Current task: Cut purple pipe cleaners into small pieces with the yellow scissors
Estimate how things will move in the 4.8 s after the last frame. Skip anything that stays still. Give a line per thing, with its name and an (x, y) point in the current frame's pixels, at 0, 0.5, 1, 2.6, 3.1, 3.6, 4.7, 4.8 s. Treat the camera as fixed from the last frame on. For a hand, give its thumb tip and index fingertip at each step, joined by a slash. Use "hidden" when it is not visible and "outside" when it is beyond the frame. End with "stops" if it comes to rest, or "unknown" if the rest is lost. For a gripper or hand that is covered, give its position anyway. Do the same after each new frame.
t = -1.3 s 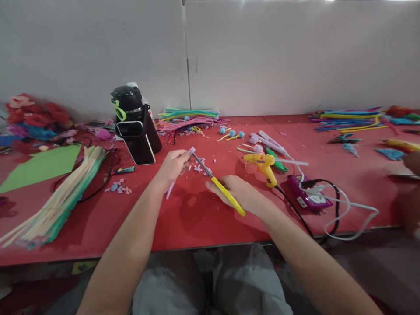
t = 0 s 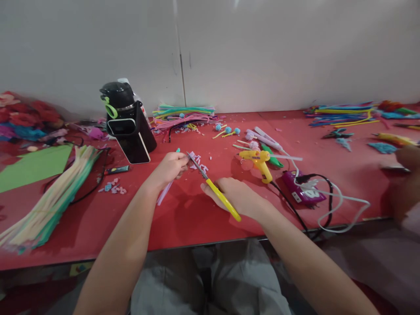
yellow-handled scissors: (209, 182) (209, 182) (208, 181) (207, 181) (211, 161) (216, 139) (214, 158) (213, 170)
bunch of purple pipe cleaners: (167, 187) (169, 187) (171, 188) (169, 188) (170, 187) (171, 183) (172, 164) (171, 163)
left hand: (191, 157)/(187, 166) (191, 160)/(187, 166) (193, 165)/(187, 167) (190, 164)/(184, 167) (192, 163)/(189, 168) (191, 163)/(195, 158) (178, 146)/(180, 154) (175, 145)/(177, 152)
right hand: (200, 187)/(221, 200) (201, 187)/(219, 200) (209, 191)/(216, 200) (204, 188)/(213, 199) unknown

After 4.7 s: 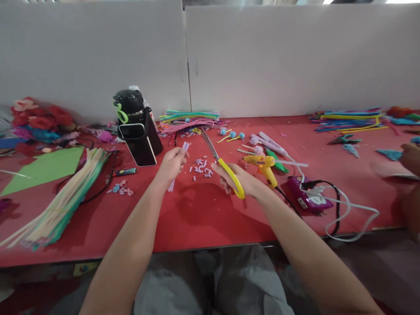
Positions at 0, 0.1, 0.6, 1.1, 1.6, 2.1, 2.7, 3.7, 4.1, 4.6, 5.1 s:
yellow-handled scissors: (220, 162) (218, 173) (213, 179) (213, 183) (213, 185) (213, 185) (213, 186) (212, 152) (218, 177) (211, 179) (210, 181)
bunch of purple pipe cleaners: (178, 167) (177, 166) (181, 171) (179, 178) (177, 186) (177, 189) (176, 188) (184, 181) (178, 159) (181, 164) (182, 173)
left hand: (184, 150)/(186, 158) (182, 148)/(184, 155) (189, 154)/(190, 161) (194, 159)/(191, 168) (196, 166)/(191, 170) (197, 168)/(191, 171) (196, 165)/(194, 172) (203, 171)/(200, 178) (184, 149)/(184, 158) (189, 154)/(189, 162) (192, 160)/(192, 167)
right hand: (208, 166)/(223, 179) (209, 179)/(226, 190) (203, 185)/(222, 193) (203, 190)/(223, 201) (207, 195)/(225, 203) (201, 192)/(220, 202) (203, 189)/(222, 202) (196, 162)/(209, 162) (207, 182)/(225, 191) (201, 184)/(216, 193) (199, 187)/(221, 199)

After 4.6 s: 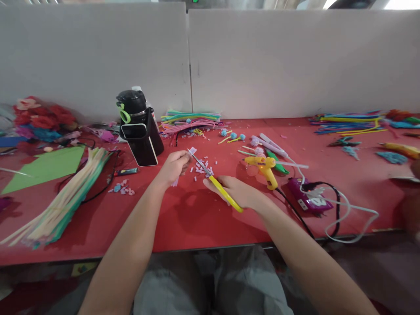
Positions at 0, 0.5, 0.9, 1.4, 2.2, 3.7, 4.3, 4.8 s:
yellow-handled scissors: (213, 179) (212, 181) (214, 182) (211, 183) (213, 180) (216, 168) (211, 179) (212, 186)
bunch of purple pipe cleaners: (183, 164) (184, 173) (179, 186) (178, 187) (176, 186) (184, 154) (190, 155) (178, 184)
left hand: (191, 155)/(191, 162) (193, 161)/(193, 167) (197, 165)/(194, 170) (198, 165)/(194, 171) (198, 165)/(195, 173) (186, 153)/(187, 160) (192, 156)/(191, 164) (197, 166)/(191, 172)
right hand: (203, 184)/(218, 193) (201, 187)/(223, 200) (203, 189)/(225, 207) (202, 187)/(219, 203) (202, 184)/(219, 200) (205, 173)/(220, 179) (202, 185)/(219, 192) (210, 196)/(222, 212)

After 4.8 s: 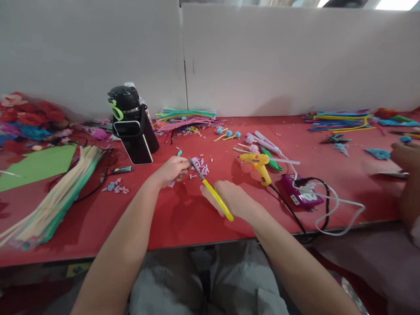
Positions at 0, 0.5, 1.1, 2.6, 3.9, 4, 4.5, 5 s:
yellow-handled scissors: (206, 183) (209, 174) (211, 165) (226, 169) (210, 160) (207, 168) (202, 169) (205, 180)
bunch of purple pipe cleaners: (173, 182) (173, 183) (164, 176) (164, 176) (177, 146) (170, 143) (176, 144) (188, 152)
left hand: (191, 164)/(185, 169) (191, 165)/(187, 170) (176, 154)/(175, 159) (176, 154)/(179, 161) (178, 147)/(178, 156) (172, 144)/(174, 153) (176, 147)/(177, 155) (186, 154)/(183, 163)

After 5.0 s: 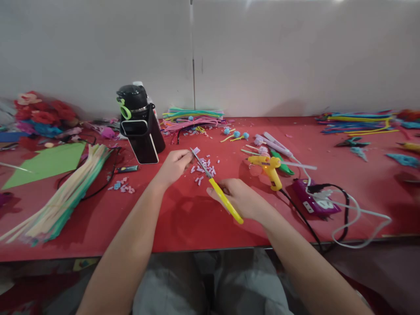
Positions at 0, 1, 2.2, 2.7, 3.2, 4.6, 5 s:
yellow-handled scissors: (213, 182) hidden (215, 183) (225, 161) (220, 153) (212, 180) (215, 184)
bunch of purple pipe cleaners: (195, 152) (199, 162) (198, 163) (199, 165) (204, 171) (192, 149) (196, 153)
left hand: (194, 154)/(190, 164) (200, 164)/(195, 168) (198, 161)/(194, 168) (201, 164)/(199, 174) (206, 174)/(204, 182) (193, 153)/(188, 162) (195, 156)/(191, 164)

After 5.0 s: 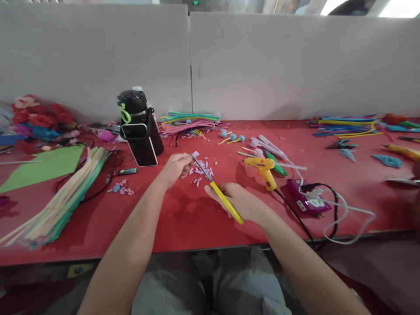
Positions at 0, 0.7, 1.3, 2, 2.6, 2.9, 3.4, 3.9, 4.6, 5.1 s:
yellow-handled scissors: (213, 185) (213, 186) (212, 186) (210, 185) (218, 177) (207, 158) (219, 156) (221, 163) (212, 182) (212, 186)
bunch of purple pipe cleaners: (194, 155) (196, 159) (196, 162) (195, 163) (195, 164) (198, 168) (202, 172) (190, 155) (192, 153) (196, 159)
left hand: (194, 158)/(190, 165) (196, 162)/(190, 168) (195, 164)/(190, 170) (194, 164)/(189, 170) (197, 164)/(191, 173) (205, 169)/(200, 178) (206, 173)/(201, 181) (193, 156)/(189, 164) (193, 155)/(192, 164) (195, 163)/(192, 169)

